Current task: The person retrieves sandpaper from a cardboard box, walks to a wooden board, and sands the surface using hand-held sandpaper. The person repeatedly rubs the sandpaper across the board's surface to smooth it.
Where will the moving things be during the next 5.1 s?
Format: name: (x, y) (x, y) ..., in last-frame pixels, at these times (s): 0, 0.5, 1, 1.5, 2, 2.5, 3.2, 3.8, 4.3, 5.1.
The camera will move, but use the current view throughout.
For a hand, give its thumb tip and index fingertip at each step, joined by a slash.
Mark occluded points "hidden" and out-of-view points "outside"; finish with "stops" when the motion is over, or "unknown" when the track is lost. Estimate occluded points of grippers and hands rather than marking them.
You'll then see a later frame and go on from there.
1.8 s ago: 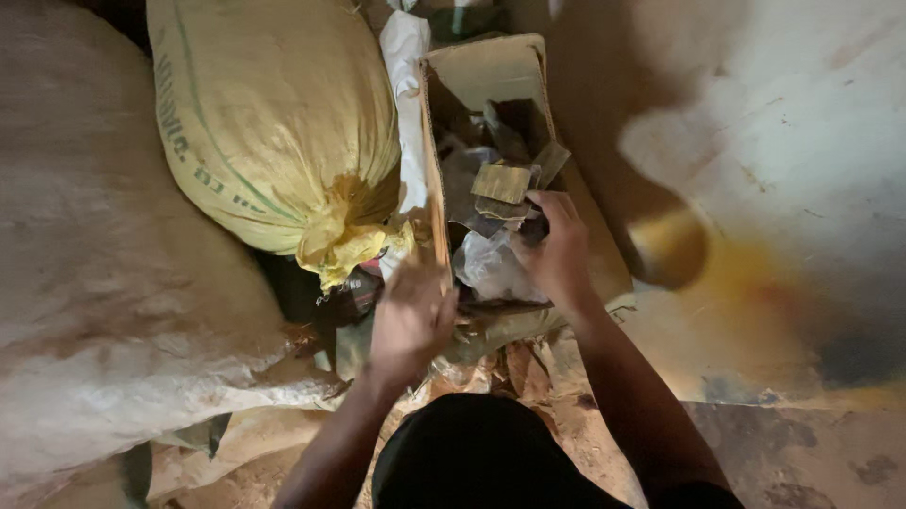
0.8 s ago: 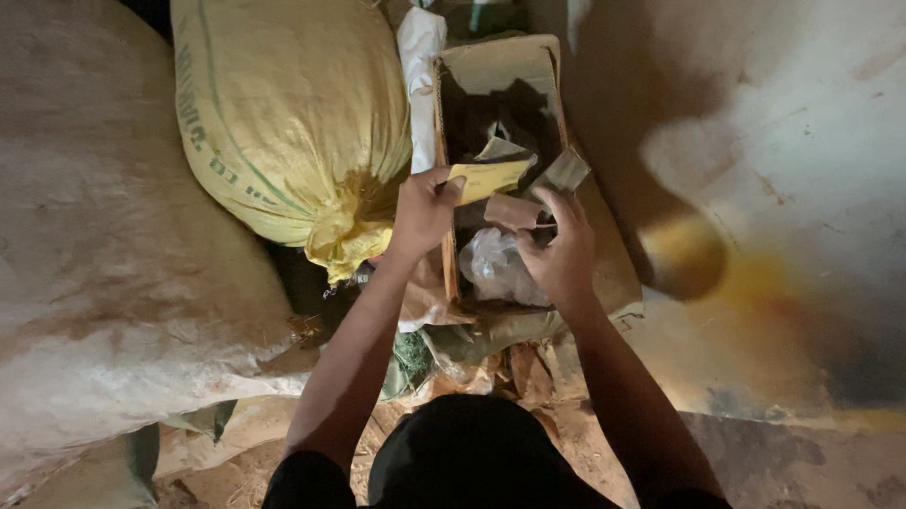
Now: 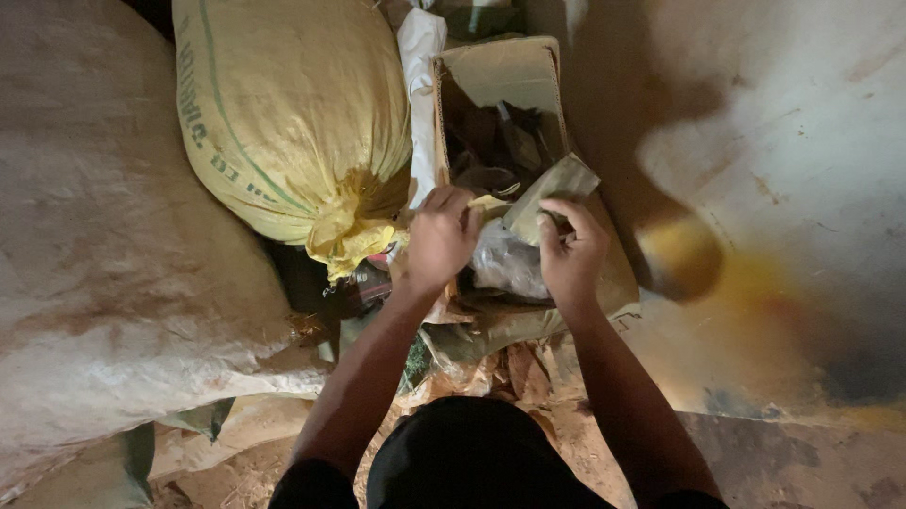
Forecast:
open cardboard box: (507, 173) (507, 173) (507, 173) (507, 173) (507, 173) (507, 173) (518, 216) (514, 214) (511, 215) (513, 228)
yellow-backed sandpaper piece: (484, 204) (479, 228) (466, 225) (463, 233) (433, 249) hidden hidden hidden hidden hidden
grey-green folded sandpaper piece: (552, 197) (529, 206) (534, 214) (526, 198) (527, 220) hidden hidden hidden hidden hidden
large beige sandpaper piece: hidden hidden hidden hidden hidden hidden hidden (515, 190) (506, 227) hidden
left hand: (477, 208)/(472, 201) (473, 237)/(468, 230) (449, 230)/(450, 228) (442, 242)/(439, 230) (415, 248)/(419, 229) (482, 272)/(485, 240) (488, 351)/(484, 351) (484, 341)/(480, 337) (484, 345)/(480, 339) (479, 366)/(473, 365)
right hand: (541, 215)/(542, 200) (534, 220)/(536, 209) (529, 227)/(534, 224) (515, 233)/(536, 199) (540, 229)/(539, 216) (495, 283)/(498, 268) (489, 154)/(491, 137) (531, 201)/(544, 173) (507, 264)/(509, 260) (479, 176)/(473, 165)

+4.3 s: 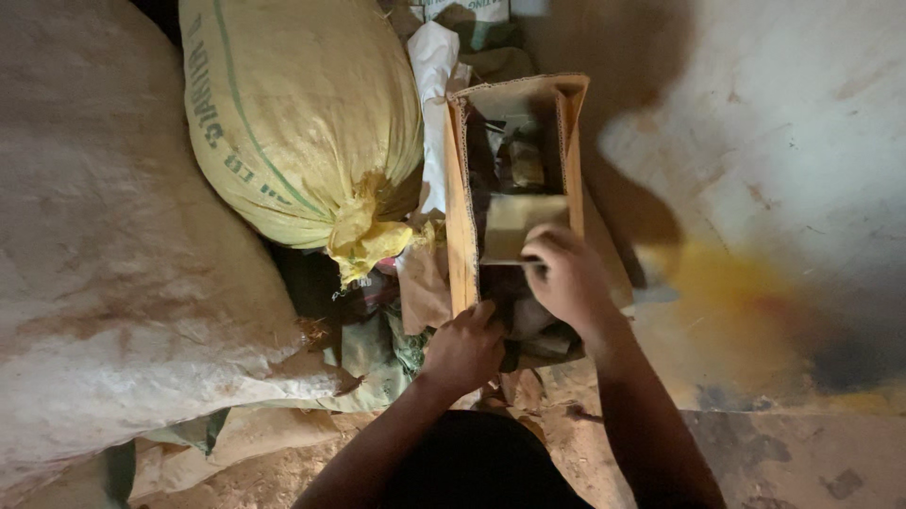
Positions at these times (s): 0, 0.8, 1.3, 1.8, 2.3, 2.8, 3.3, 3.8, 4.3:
crumpled white plastic bag: (527, 317) (527, 317) (527, 317) (527, 317) (527, 317) (527, 317) (527, 317) (527, 317) (506, 251)
worn pale grey sandpaper piece: hidden hidden hidden (494, 252) (498, 220) hidden hidden hidden hidden
left hand: (500, 345)/(495, 340) (493, 366)/(487, 365) (485, 349)/(479, 349) (485, 355)/(479, 355) (488, 360)/(483, 356) (489, 353)/(483, 350) (491, 351)/(488, 344) (491, 347)/(485, 345) (493, 364)/(484, 357)
right hand: (524, 265)/(526, 261) (486, 182)/(480, 171) (505, 294)/(492, 283) (509, 262)/(507, 251) (510, 207)/(507, 211) (502, 169)/(520, 175) (515, 147)/(522, 143) (514, 216)/(519, 196) (533, 250)/(525, 234)

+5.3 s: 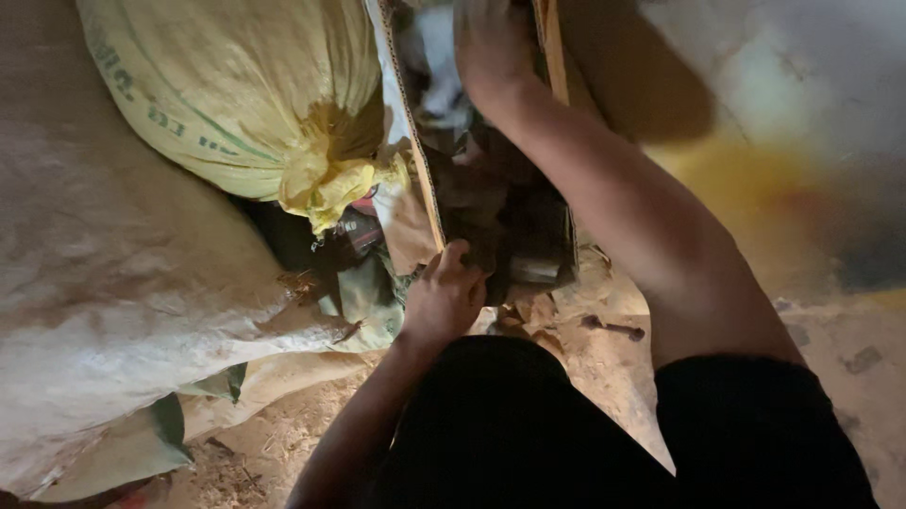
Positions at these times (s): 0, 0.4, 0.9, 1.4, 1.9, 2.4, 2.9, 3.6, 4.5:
open cardboard box: (488, 127) (493, 133) (508, 134) (508, 134) (485, 136) (487, 130) (475, 93) (471, 87) (477, 128)
crumpled white plastic bag: (442, 64) (480, 59) stops
dark grey folded sandpaper strip: hidden hidden hidden hidden hidden hidden (492, 195) (473, 206) (493, 308)
left hand: (482, 281)/(479, 279) (478, 280)/(479, 279) (537, 117)/(535, 101) (439, 212)/(438, 162) (435, 249)/(415, 211) (444, 260)/(419, 216) (439, 242)/(453, 199) (439, 233)/(419, 182) (458, 318)/(459, 308)
right hand: (481, 27)/(481, 3) (526, 261)/(545, 227) (553, 269)/(549, 259) (542, 221)/(540, 210) (473, 221)/(469, 222) (469, 212)/(479, 222) (526, 184)/(521, 177) (497, 181)/(493, 175) (504, 226)/(505, 229)

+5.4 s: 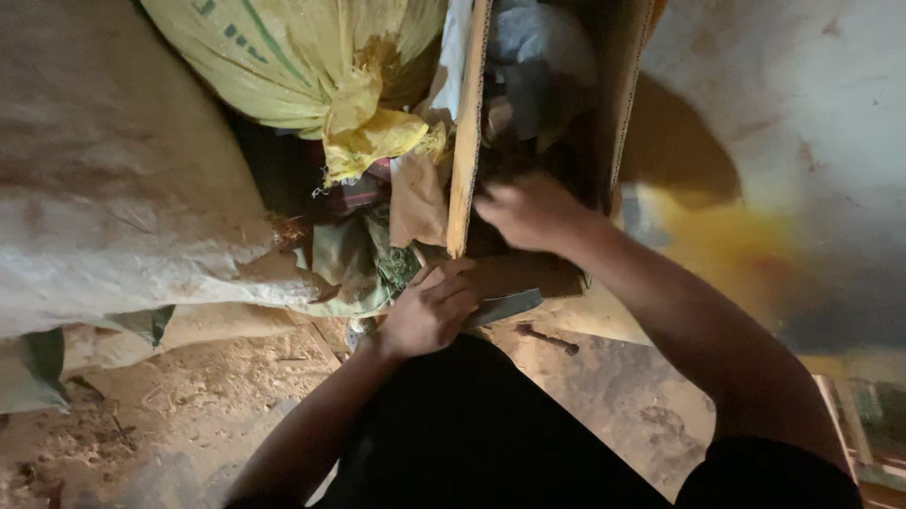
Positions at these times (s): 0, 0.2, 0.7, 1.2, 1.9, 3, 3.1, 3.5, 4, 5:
open cardboard box: (541, 134) (544, 138) (559, 130) (566, 135) (558, 138) (552, 148) (551, 146) (547, 136) (547, 126) (547, 129)
dark red sandpaper piece: hidden hidden hidden hidden hidden hidden hidden hidden (546, 211) (533, 100)
small olive sandpaper piece: hidden hidden hidden hidden hidden hidden hidden hidden (508, 178) (546, 22)
right hand: (501, 210)/(500, 209) (499, 237)/(482, 227) (535, 196)/(539, 191) (525, 188)/(526, 176) (523, 227)/(503, 206) (531, 161)/(532, 153) (490, 208)/(482, 206) (463, 225)/(462, 224) (535, 171)/(526, 165) (544, 198)/(528, 183)

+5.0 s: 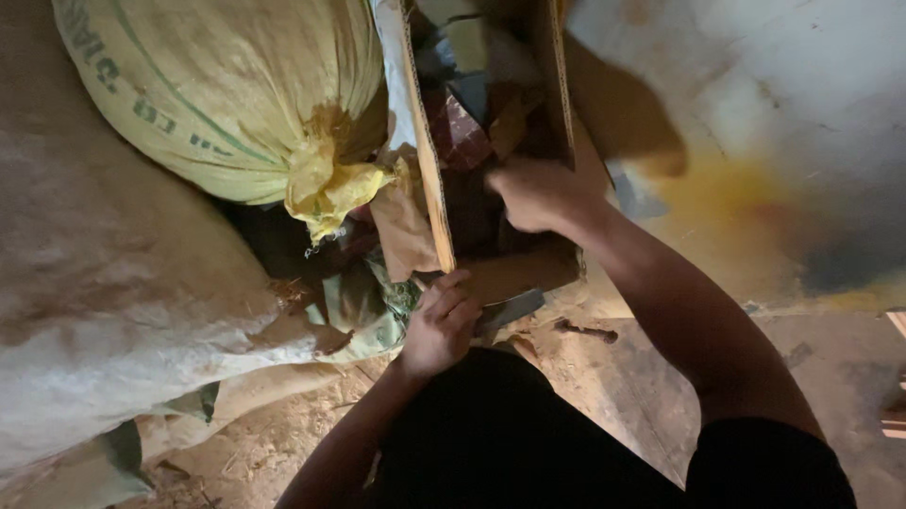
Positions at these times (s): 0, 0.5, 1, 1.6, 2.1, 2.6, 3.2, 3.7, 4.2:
open cardboard box: (495, 141) (491, 121) (494, 135) (503, 135) (508, 134) (502, 141) (499, 127) (484, 98) (489, 99)
dark grey folded sandpaper strip: (510, 311) (507, 295) (509, 302) (513, 309) (513, 314) (516, 316) (508, 299) (502, 246) (408, 213)
worn brown sandpaper scraps: hidden hidden hidden hidden hidden hidden (518, 163) (521, 125) (501, 111)
left hand: (472, 313)/(476, 304) (468, 303)/(473, 293) (472, 307)/(476, 301) (476, 318)/(481, 309) (477, 317)/(483, 310) (483, 317)/(484, 308) (473, 304)/(478, 293) (470, 246)/(468, 238) (426, 226)/(439, 216)
right hand: (520, 202)/(503, 192) (513, 168)/(515, 167) (513, 194)/(495, 190) (494, 220)/(506, 214) (491, 195)/(518, 205) (495, 232)/(498, 223) (521, 182)/(518, 165) (527, 145)/(525, 119) (505, 124)/(514, 112)

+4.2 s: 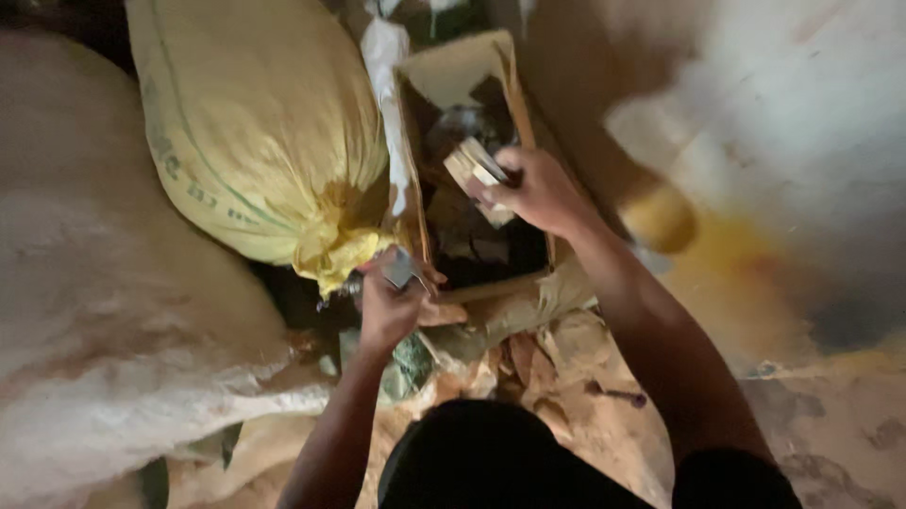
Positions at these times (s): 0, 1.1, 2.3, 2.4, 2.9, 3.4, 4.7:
dark grey folded sandpaper strip: (401, 270) (467, 349) (410, 303) (397, 337) outside outside outside
grey sandpaper sheet with olive printed back: hidden hidden (463, 285) (437, 303) (355, 465) outside outside
left hand: (418, 282)/(428, 272) (446, 354)/(459, 328) (421, 296)/(430, 280) (415, 316)/(425, 303) (326, 497)/outside outside outside
right hand: (486, 192)/(495, 181) (529, 230)/(531, 234) (501, 251)/(473, 225) (482, 301)/(450, 262) (385, 424)/(358, 401) outside outside

